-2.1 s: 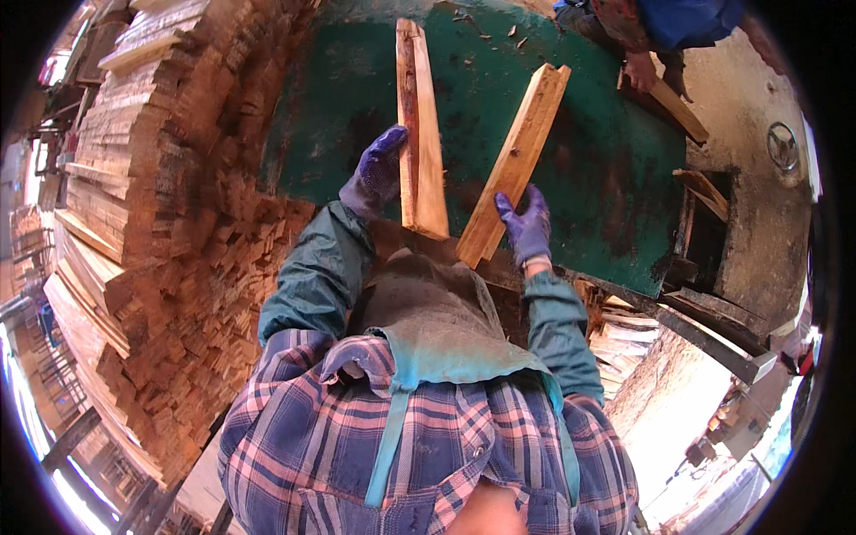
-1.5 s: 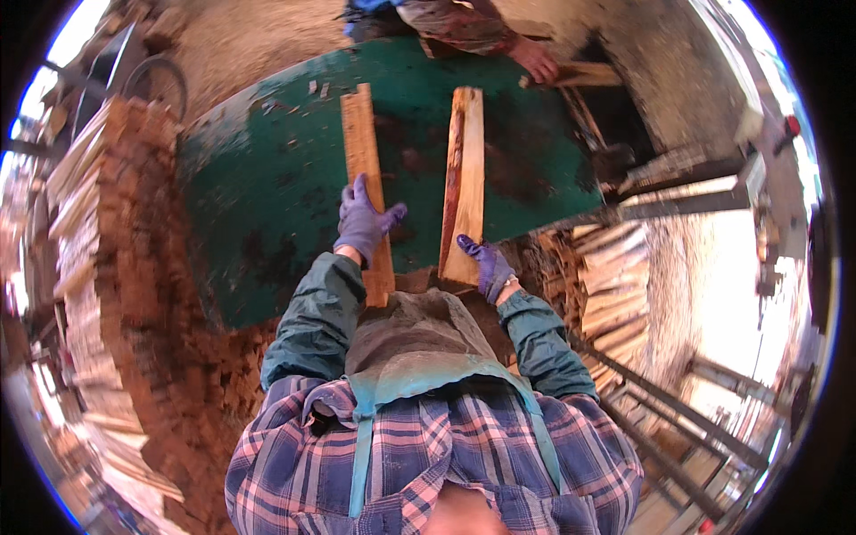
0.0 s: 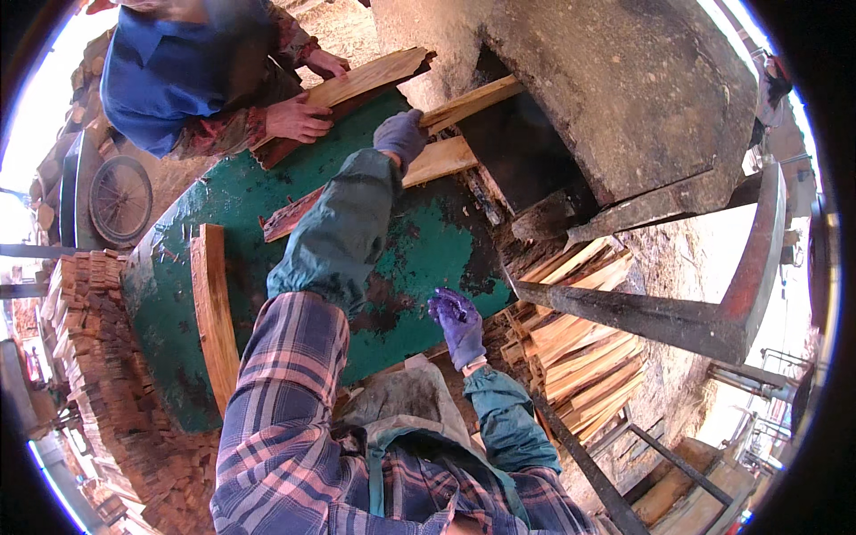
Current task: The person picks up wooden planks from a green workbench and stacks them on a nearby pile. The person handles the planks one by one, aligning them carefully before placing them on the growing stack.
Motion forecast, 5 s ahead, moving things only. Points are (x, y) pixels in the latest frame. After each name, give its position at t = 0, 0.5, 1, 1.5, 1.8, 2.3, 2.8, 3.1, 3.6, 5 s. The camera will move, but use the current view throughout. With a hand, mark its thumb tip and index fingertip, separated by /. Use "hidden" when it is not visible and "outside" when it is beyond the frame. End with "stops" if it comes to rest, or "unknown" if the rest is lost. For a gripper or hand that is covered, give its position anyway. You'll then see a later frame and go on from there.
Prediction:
stack of wooden planks: (214, 316) (214, 316) (214, 316) (214, 316) (214, 316) (220, 311) (238, 335) (250, 328) (210, 317) (130, 508)
wide pale wooden plank: (457, 110) (309, 196) (283, 292) (299, 306) (289, 310) (302, 310) (283, 330) (256, 336) (216, 331) hidden
tapered plank with reddish bark edge: (395, 175) (374, 183) (415, 254) (449, 390) (416, 371) (340, 344) stops
left hand: (422, 131)/(416, 115) (243, 261)/(242, 245) (251, 377)/(258, 366) (279, 375)/(290, 367) (274, 384)/(279, 370) (241, 383)/(218, 363) (244, 363)/(227, 349) (271, 359)/(230, 349) (231, 390)/(186, 369) (133, 514)/(135, 519)
right hand: (440, 303)/(438, 291) (426, 176)/(411, 144) (431, 305)/(470, 267) (433, 411)/(477, 402) (417, 388)/(463, 373) (299, 309)/(308, 308) (270, 336)/(292, 316) (261, 331)/(267, 335) (208, 290)/(212, 282) (185, 425)/(186, 420)

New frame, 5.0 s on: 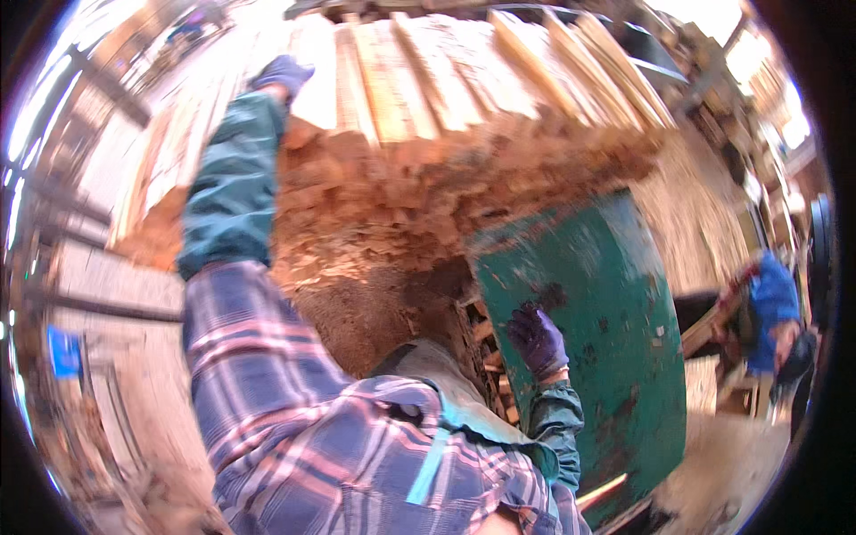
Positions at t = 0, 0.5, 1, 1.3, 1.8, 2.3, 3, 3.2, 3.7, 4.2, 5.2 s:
tapered plank with reddish bark edge: (599, 492) (599, 492) (574, 504) (616, 381) (604, 151) (559, 184) (341, 176) (334, 184) (302, 199) (269, 226) (313, 430)
left hand: (291, 69)/(275, 65) (416, 147)/(417, 133) (475, 357)/(472, 343) (448, 350)/(446, 338) (408, 168)/(410, 148) (413, 220)/(413, 200) (275, 203)/(283, 199) (270, 212)/(280, 204) (233, 238)/(252, 231) (240, 272)/(244, 260) (300, 422)/(301, 417)
right hand: (522, 319)/(515, 304) (576, 445)/(582, 448) (565, 481)/(577, 487) (620, 366)/(612, 356) (619, 143)/(623, 157) (564, 175)/(555, 172) (361, 161)/(356, 157) (370, 162)/(363, 159) (330, 170)/(334, 164) (299, 210)/(297, 201) (272, 385)/(276, 386)

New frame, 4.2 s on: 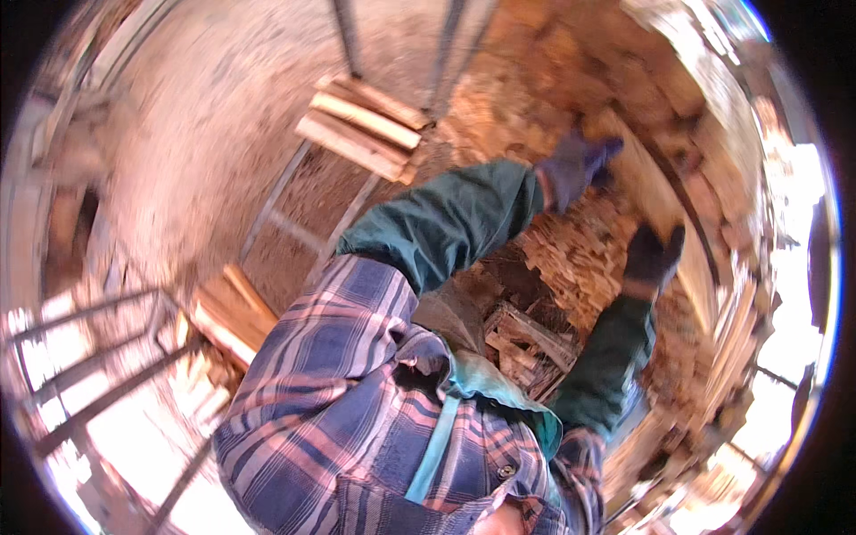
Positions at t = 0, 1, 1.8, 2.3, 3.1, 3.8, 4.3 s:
tapered plank with reddish bark edge: (662, 214) (342, 257) (422, 354) (414, 392) (462, 418) (458, 395) (455, 407)
left hand: (611, 176)/(604, 164) (342, 241)/(347, 238) (413, 361)/(412, 350) (412, 405)/(405, 397) (456, 369)/(458, 365) (476, 372)/(492, 361) (444, 388)/(457, 373)
right hand: (668, 236)/(666, 222) (390, 198)/(385, 199) (345, 324)/(353, 320) (389, 390)/(390, 376) (462, 417)/(456, 411) (422, 433)/(418, 437) (435, 425)/(437, 416)

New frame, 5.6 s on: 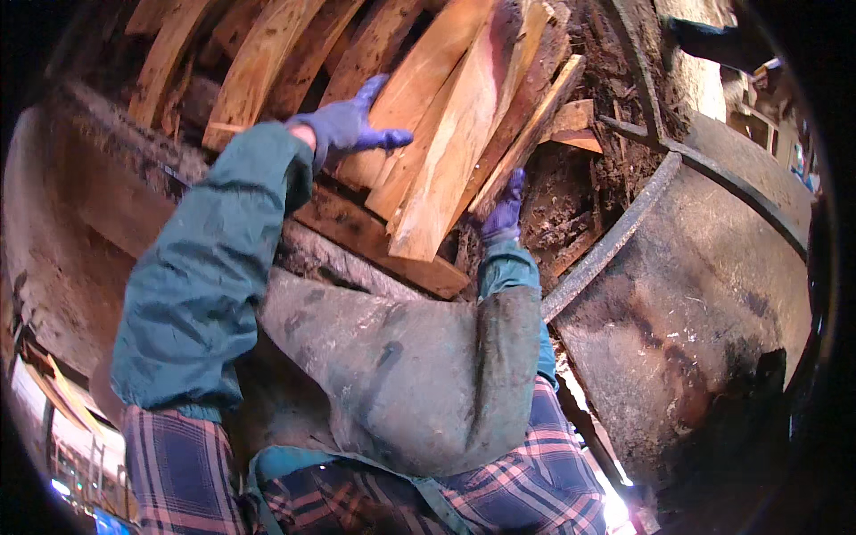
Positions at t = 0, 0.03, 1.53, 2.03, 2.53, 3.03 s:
tapered plank with reddish bark edge: (464, 131) (461, 128) (482, 138) (510, 154) (478, 55) (401, 30)
bunch of short wooden offcuts: (448, 120) (441, 117) (494, 135) (489, 156) (324, 282) (104, 463)
left hand: (405, 141)/(379, 83) (408, 142)/(380, 82) (441, 99)/(422, 97) (477, 110)/(474, 74) (469, 117)/(476, 64) (329, 176)/(335, 121)
right hand: (519, 172)/(492, 155) (521, 169)/(492, 154) (525, 174)/(495, 154) (566, 175)/(548, 154) (524, 175)/(543, 140) (502, 174)/(489, 149)

